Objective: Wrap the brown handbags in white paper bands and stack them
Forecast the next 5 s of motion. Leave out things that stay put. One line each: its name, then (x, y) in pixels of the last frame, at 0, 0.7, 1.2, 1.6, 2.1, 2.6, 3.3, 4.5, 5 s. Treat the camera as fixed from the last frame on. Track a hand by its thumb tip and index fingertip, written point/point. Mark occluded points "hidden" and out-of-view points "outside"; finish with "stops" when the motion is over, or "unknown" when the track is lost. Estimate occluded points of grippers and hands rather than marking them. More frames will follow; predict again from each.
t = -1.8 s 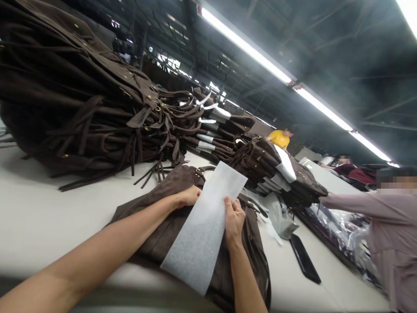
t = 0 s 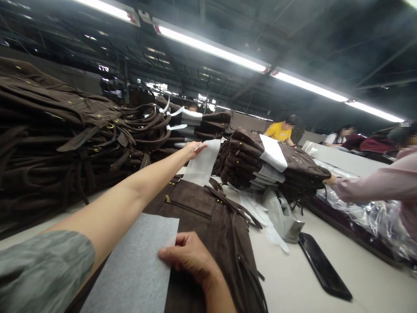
brown handbag: (186, 239) (186, 239) (186, 239) (186, 239) (186, 239) (186, 239) (186, 239) (154, 271) (153, 285)
white paper band: (142, 256) (161, 253) (168, 254) (170, 254) (168, 256) (167, 250) (167, 256) (150, 278) (153, 284)
right hand: (159, 253)/(165, 255) (185, 228)/(192, 237) (196, 227)/(197, 238) (193, 231)/(198, 241) (197, 223)/(198, 246) (188, 223)/(193, 234) (192, 219)/(193, 240) (166, 245)/(169, 254) (179, 245)/(177, 253)

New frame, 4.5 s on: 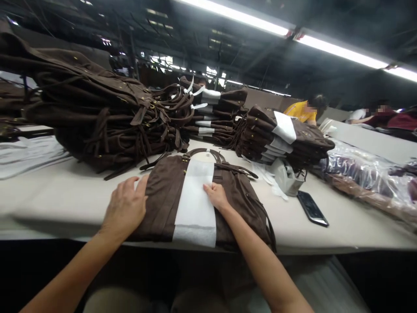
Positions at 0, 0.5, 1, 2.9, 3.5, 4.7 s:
white paper band: (197, 202) (199, 204) (201, 205) (200, 212) stops
left hand: (148, 195)/(150, 181) (203, 185)/(197, 186) (201, 188)/(198, 187) (198, 187)/(195, 185) (200, 190)/(196, 189) (198, 179)/(202, 184)
right hand: (204, 186)/(206, 192) (212, 186)/(210, 192) (214, 185)/(214, 189) unknown

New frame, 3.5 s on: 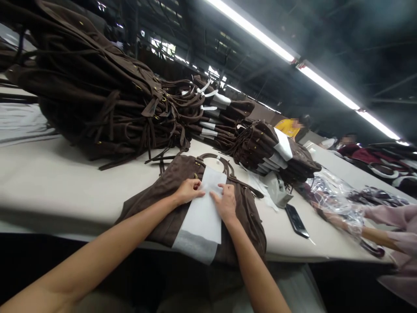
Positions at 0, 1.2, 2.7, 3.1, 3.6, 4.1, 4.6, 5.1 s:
white paper band: (204, 213) (212, 212) (207, 211) (229, 203) (229, 206) (225, 205) stops
left hand: (206, 195)/(201, 192) (208, 184)/(208, 188) (208, 180)/(203, 186) (209, 179)/(202, 182) (214, 173)/(208, 175) (210, 177)/(208, 180) (210, 181)/(209, 183) (210, 184)/(211, 187)
right hand: (214, 192)/(220, 186) (213, 203)/(213, 195) (210, 208)/(213, 196) (230, 195)/(233, 190) (214, 204)/(220, 189) (213, 212)/(221, 193) (213, 224)/(221, 201) (214, 230)/(214, 214)

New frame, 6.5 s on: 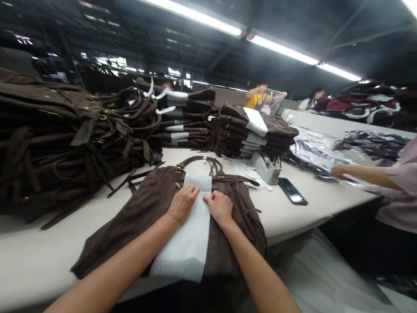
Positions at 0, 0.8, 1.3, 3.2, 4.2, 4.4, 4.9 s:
piece of clear tape: hidden hidden hidden (264, 179) (203, 199) (203, 198) (204, 195)
left hand: (194, 194)/(196, 197) (205, 222)/(205, 200) (201, 221)/(205, 200) (205, 227)/(203, 201) stops
right hand: (206, 198)/(212, 202) (209, 200)/(211, 202) (286, 167)/(286, 164) (264, 175)/(264, 178) (203, 189)/(206, 191) stops

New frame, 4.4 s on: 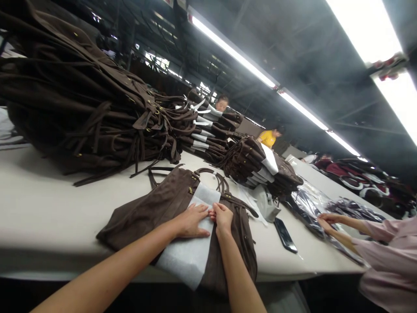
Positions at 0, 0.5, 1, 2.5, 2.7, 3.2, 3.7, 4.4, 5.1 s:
left hand: (209, 238)/(212, 213) (209, 236)/(212, 213) (209, 237)/(213, 213) (207, 236)/(210, 211) (209, 231)/(210, 212) (207, 222)/(207, 211) (202, 222)/(205, 212) (206, 222)/(207, 212) (206, 225)/(209, 214)
right hand: (213, 202)/(213, 204) (214, 201)/(213, 202) (214, 204)/(218, 202) (208, 211)/(211, 201) (227, 206)/(230, 196) (280, 201)/(279, 204) (277, 195)/(277, 199) (278, 212)/(277, 216) (274, 210)/(272, 213)

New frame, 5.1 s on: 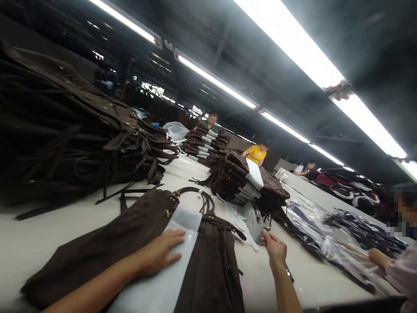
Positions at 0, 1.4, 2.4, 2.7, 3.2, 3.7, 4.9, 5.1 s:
piece of clear tape: (262, 234) (177, 230) (176, 231) (177, 231) (179, 231) (178, 233) (186, 229) (188, 227)
left hand: (180, 256)/(187, 240) (176, 235)/(177, 237) (177, 239)/(181, 233) (179, 235)/(179, 239) (175, 241)/(173, 243) (173, 244)/(174, 246) (176, 240)/(176, 242) (179, 242)/(182, 227)
right hand: (262, 228)/(260, 232) (179, 225)/(180, 225) (177, 230)/(177, 226) (176, 230)/(176, 227) (180, 228)/(179, 226) (181, 228)/(183, 226) (190, 217)/(190, 217) (192, 219)/(191, 218)

